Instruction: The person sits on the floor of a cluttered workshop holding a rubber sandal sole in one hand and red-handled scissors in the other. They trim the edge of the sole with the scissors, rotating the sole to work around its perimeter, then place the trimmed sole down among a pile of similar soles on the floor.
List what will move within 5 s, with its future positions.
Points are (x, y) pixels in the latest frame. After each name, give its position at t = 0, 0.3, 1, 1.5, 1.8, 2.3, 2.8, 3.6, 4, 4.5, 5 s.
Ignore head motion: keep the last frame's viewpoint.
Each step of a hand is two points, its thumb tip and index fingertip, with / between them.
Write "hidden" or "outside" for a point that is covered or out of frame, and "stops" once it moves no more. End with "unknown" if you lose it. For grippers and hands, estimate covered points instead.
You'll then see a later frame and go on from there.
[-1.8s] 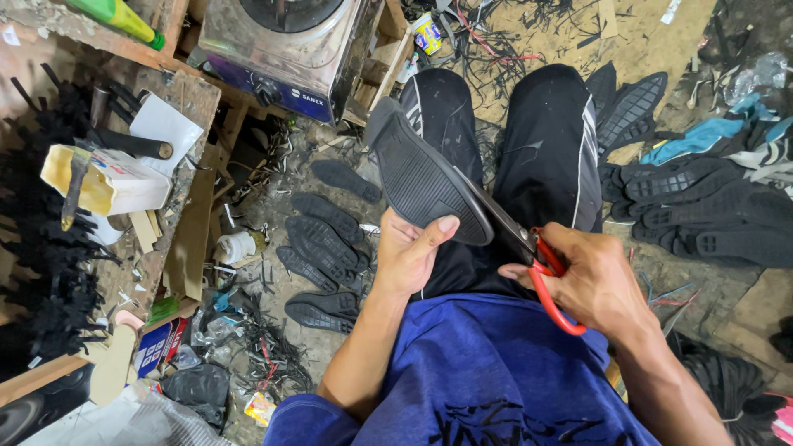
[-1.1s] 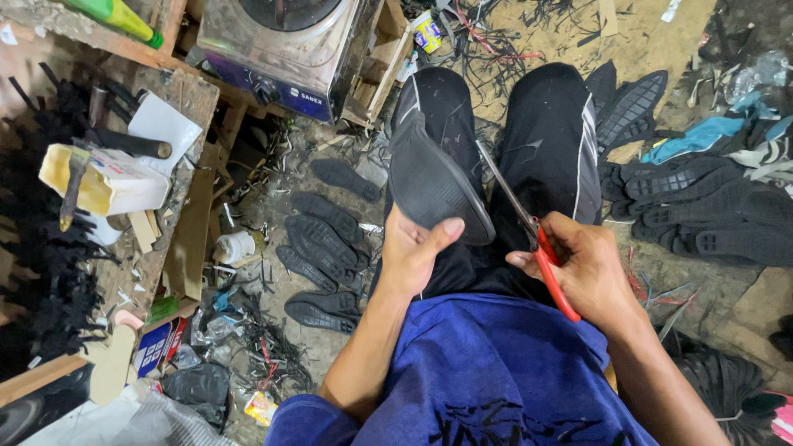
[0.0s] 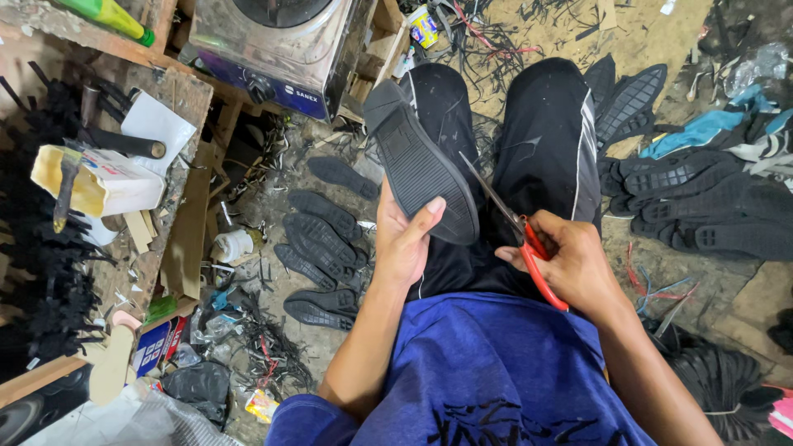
red-handled scissors: (522, 233) (523, 211) (532, 188) stops
left hand: (439, 206)/(415, 157) (444, 188)/(424, 151) (425, 175)/(416, 144) (421, 175)/(413, 144) stops
right hand: (501, 254)/(540, 249) (504, 226)/(531, 231) (517, 198)/(526, 218) stops

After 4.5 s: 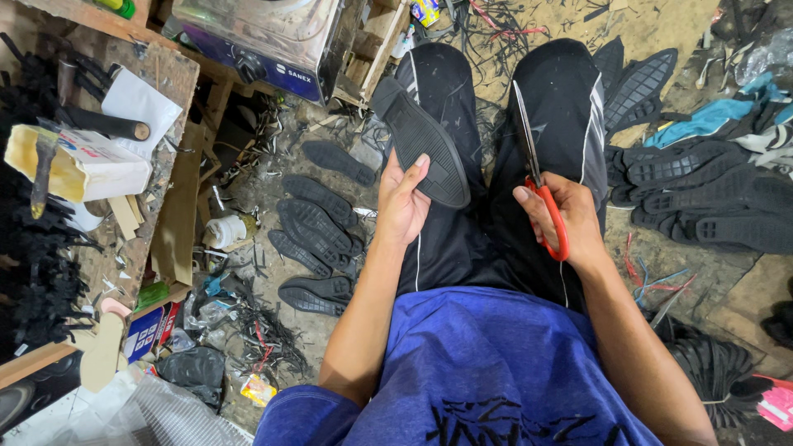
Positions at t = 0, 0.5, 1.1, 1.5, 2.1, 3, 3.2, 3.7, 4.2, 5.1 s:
black rubber sole: (420, 142) (420, 142) (420, 141) (420, 141) (415, 145) (399, 157) (401, 159) (406, 161) (404, 162) (405, 171)
red-handled scissors: (535, 177) (535, 177) (535, 177) (534, 177) (534, 179) (516, 238) (509, 237) (512, 242) (516, 244) (521, 238)
left hand: (421, 160)/(417, 129) (421, 159)/(418, 129) (421, 159)/(418, 129) (421, 160)/(416, 127) (412, 162)/(404, 130) (423, 185)/(389, 129) (423, 188)/(390, 133) (425, 188)/(397, 136) (422, 188)/(397, 136) (421, 197)/(389, 140)
right hand: (518, 189)/(530, 208) (518, 189)/(530, 210) (518, 189)/(530, 209) (518, 189)/(530, 208) (518, 190)/(527, 209) (500, 263)/(535, 239) (492, 263)/(528, 236) (489, 271)/(529, 244) (494, 272)/(533, 252) (499, 262)/(540, 254)

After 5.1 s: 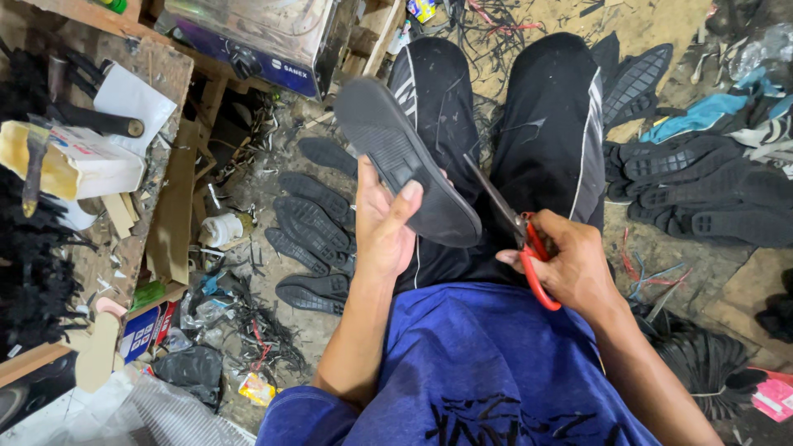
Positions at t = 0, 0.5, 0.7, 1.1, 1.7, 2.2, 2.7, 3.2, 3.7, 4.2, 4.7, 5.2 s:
black rubber sole: (404, 164) (430, 203) (461, 214) (461, 208) (371, 158) (343, 196) (404, 151) (412, 145) (419, 132) (412, 135) stops
red-handled scissors: (522, 232) (518, 231) (509, 234) (514, 231) (532, 202) (583, 138) (582, 136) (582, 135) (577, 131) stops
left hand: (420, 190)/(387, 132) (439, 203)/(420, 152) (468, 219)/(455, 167) (467, 214)/(453, 164) (372, 167)/(352, 130) (347, 200)/(338, 186) (389, 189)/(387, 155) (401, 170)/(386, 148) (410, 154)/(398, 130) (396, 150)/(394, 133) stops
right hand: (500, 256)/(541, 247) (499, 251)/(533, 242) (493, 248)/(523, 233) (500, 246)/(527, 232) (514, 226)/(537, 221) (577, 143)/(559, 170) (579, 141)/(559, 166) (583, 140)/(561, 167) (581, 137)/(560, 167) stops

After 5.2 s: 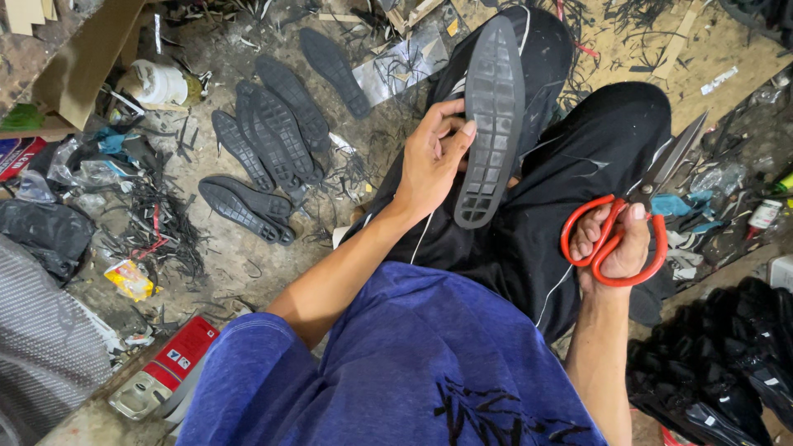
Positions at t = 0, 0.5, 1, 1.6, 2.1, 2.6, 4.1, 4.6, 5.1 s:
black rubber sole: (491, 121) (491, 124) (489, 122) (485, 120) (477, 117) (467, 111) (352, 62) (332, 170) (248, 228)
left hand: (473, 128)/(474, 104) (473, 130)/(472, 106) (464, 123)/(467, 101) (459, 116)/(465, 98) (449, 108)/(456, 94) (438, 101)/(443, 90) (295, 56)/(285, 28) (324, 149)/(313, 138) (230, 225)/(226, 218)

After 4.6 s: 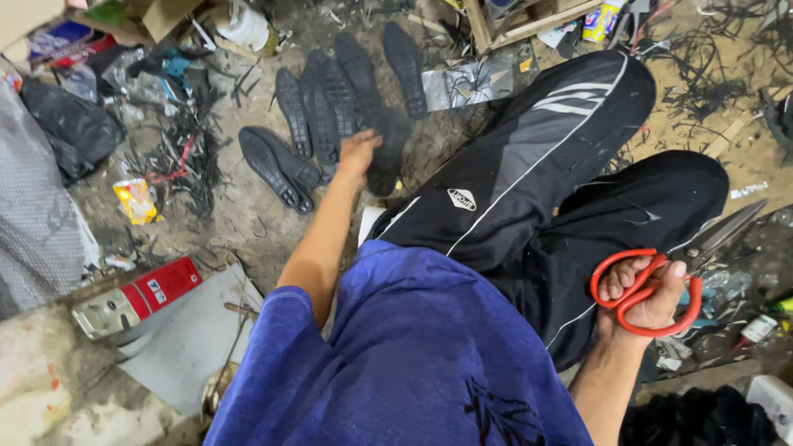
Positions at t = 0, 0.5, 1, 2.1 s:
black rubber sole: (387, 149) (286, 178) (280, 164) (353, 55)
left hand: (389, 126)/(379, 114) (271, 169)/(269, 161) (263, 157)/(250, 142) (346, 97)/(331, 52)

